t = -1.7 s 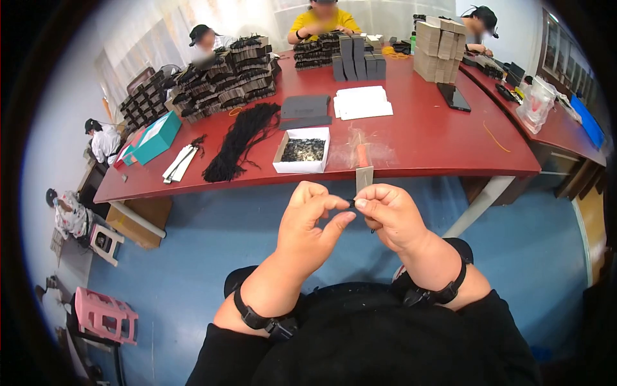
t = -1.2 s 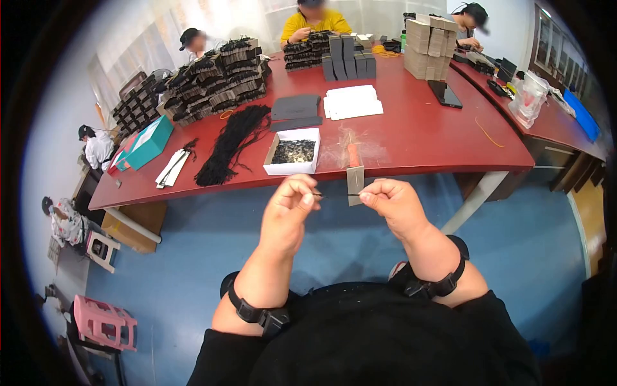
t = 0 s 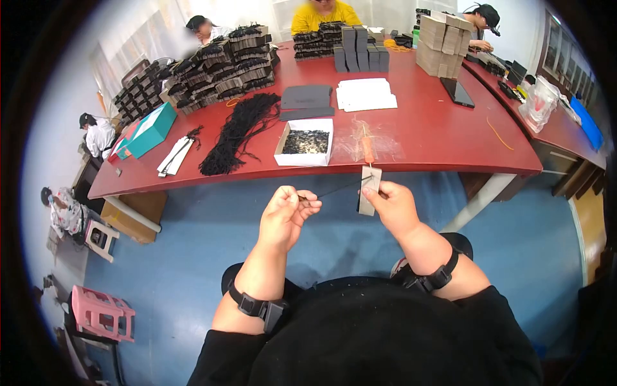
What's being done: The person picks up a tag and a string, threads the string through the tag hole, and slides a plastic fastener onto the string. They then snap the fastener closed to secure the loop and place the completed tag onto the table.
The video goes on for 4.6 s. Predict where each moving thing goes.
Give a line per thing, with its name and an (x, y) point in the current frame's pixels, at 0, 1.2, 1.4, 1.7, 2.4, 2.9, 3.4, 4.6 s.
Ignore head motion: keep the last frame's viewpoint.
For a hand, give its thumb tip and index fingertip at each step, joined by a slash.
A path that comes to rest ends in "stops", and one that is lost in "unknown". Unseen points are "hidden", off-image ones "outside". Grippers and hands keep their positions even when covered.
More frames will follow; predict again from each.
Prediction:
white and grey paper hang tag: (369, 191) (350, 232) (359, 209) (359, 218) (340, 223) (337, 235) (246, 149) (176, 156)
black string loop with fastener: (337, 190) (361, 203) (353, 201) (371, 199) (366, 211) (362, 217) hidden (193, 134)
left hand: (295, 193)/(297, 195) (329, 207)/(328, 209) (341, 201)/(338, 200) (355, 205)/(352, 194) (354, 224)/(348, 239) (350, 228)/(346, 247) (243, 168)/(241, 162) (272, 111)/(269, 106)
right hand: (365, 191)/(364, 193) (375, 196)/(361, 185) (363, 199)/(350, 193) (362, 201)/(355, 202) (364, 215)/(376, 196) (364, 223)/(376, 211) (393, 147)/(387, 112) (380, 112)/(379, 100)

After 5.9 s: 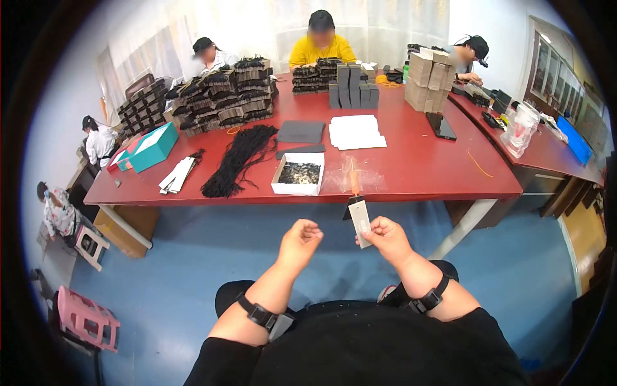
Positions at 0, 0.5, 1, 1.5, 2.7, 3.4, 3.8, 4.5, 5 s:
white paper hang tag: (361, 223) (355, 201) stops
black string: hidden hidden (236, 180) (280, 201) (325, 199) (334, 203) (343, 245) (344, 244) (363, 201)
left hand: (320, 235)/(315, 226) (261, 204)/(251, 180) (246, 189)/(245, 182) (269, 203)/(266, 200) (304, 183)/(301, 178) (321, 197)/(303, 186) (321, 208)/(305, 205) (340, 220)/(324, 202) (312, 229)/(311, 229)
right hand: (365, 231)/(366, 231) (364, 232)/(365, 238) (314, 217)/(301, 189) (300, 216)/(301, 213) (349, 211)/(351, 209) (336, 210)/(339, 209) (335, 215)/(339, 214) (341, 214)/(335, 211) (411, 177)/(408, 176)

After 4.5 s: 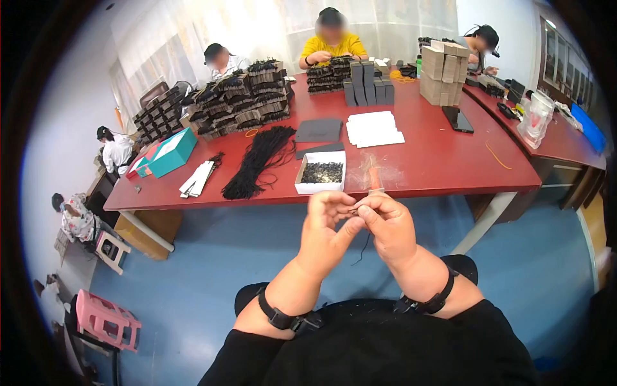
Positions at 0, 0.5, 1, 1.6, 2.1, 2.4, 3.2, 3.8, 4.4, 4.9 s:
black string: (364, 241) (383, 198) (372, 239) (368, 230) (363, 231) (364, 232) (360, 234) (356, 230) (352, 233) (356, 225)
left hand: (360, 218)/(344, 200) (333, 227)/(332, 227) (363, 225)/(367, 214) (365, 235)/(360, 216) (366, 241)/(356, 221) (365, 242)/(358, 229) (352, 233)/(352, 229) (349, 234)/(343, 213) (350, 240)/(347, 242) (356, 213)/(351, 211)
right hand: (361, 211)/(356, 209) (430, 171)/(427, 171) (373, 204)/(366, 203) (367, 224)/(360, 222) (367, 229)/(362, 227) (370, 229)/(366, 227) (367, 233)/(366, 233) (363, 231)/(367, 234) (360, 231)/(359, 229) (365, 210)/(356, 212)

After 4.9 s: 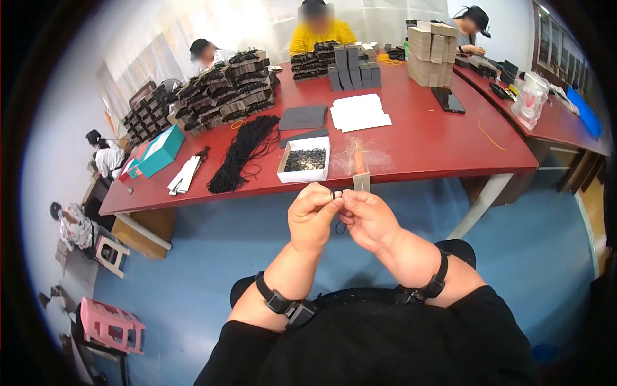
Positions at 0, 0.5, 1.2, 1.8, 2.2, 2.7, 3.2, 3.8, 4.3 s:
white paper hang tag: (362, 183) (362, 183) (362, 183) (362, 183) (362, 183) (362, 183) (362, 183) (362, 192) (351, 218)
black string: (339, 212) (343, 216) (342, 219) (347, 212) (342, 207) (352, 194) (349, 194) (337, 206) (346, 219)
left hand: (339, 200)/(333, 198) (344, 224)/(338, 221) (344, 224)/(344, 222) (346, 221)/(340, 211) (326, 208)/(324, 209) (321, 195)/(319, 194) (319, 195)/(320, 194) (320, 218)/(318, 218) (331, 241)/(328, 241)
right hand: (348, 196)/(339, 199) (351, 217)/(349, 217) (352, 228)/(353, 223) (350, 212)/(349, 213) (359, 205)/(359, 207) (371, 192)/(372, 193) (371, 192)/(372, 193) (358, 198)/(358, 196) (355, 222)/(356, 216)

